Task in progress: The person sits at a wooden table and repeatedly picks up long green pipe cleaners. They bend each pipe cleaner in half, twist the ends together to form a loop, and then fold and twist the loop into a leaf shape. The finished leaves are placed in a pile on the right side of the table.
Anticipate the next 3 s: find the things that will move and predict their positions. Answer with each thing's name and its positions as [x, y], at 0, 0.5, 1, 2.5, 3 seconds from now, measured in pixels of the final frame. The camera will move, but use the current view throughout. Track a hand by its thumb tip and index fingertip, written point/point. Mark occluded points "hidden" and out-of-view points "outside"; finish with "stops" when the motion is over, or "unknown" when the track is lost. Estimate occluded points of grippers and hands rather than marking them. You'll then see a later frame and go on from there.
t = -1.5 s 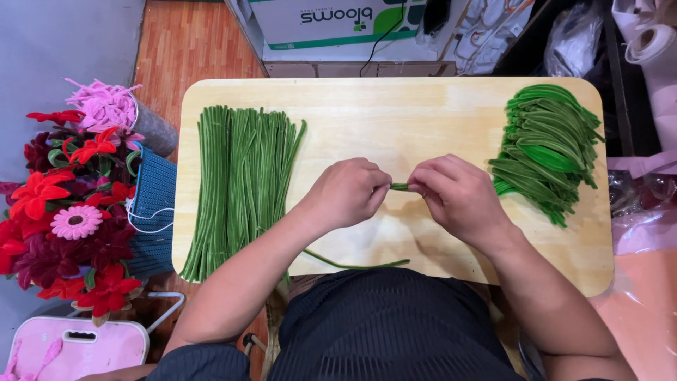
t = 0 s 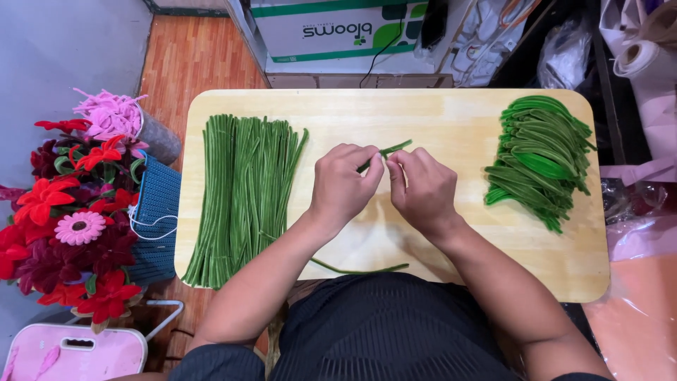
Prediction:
green pipe cleaner leaf: [385, 153] [406, 208] [396, 161] [389, 139] [376, 150]
left hand: [376, 155]/[381, 160] [395, 205]/[402, 212] [389, 164]/[398, 161] [400, 166]/[402, 154] [405, 170]/[407, 179]
right hand: [388, 162]/[392, 160] [407, 197]/[404, 206] [403, 158]/[397, 164] [412, 169]/[403, 169] [401, 183]/[391, 183]

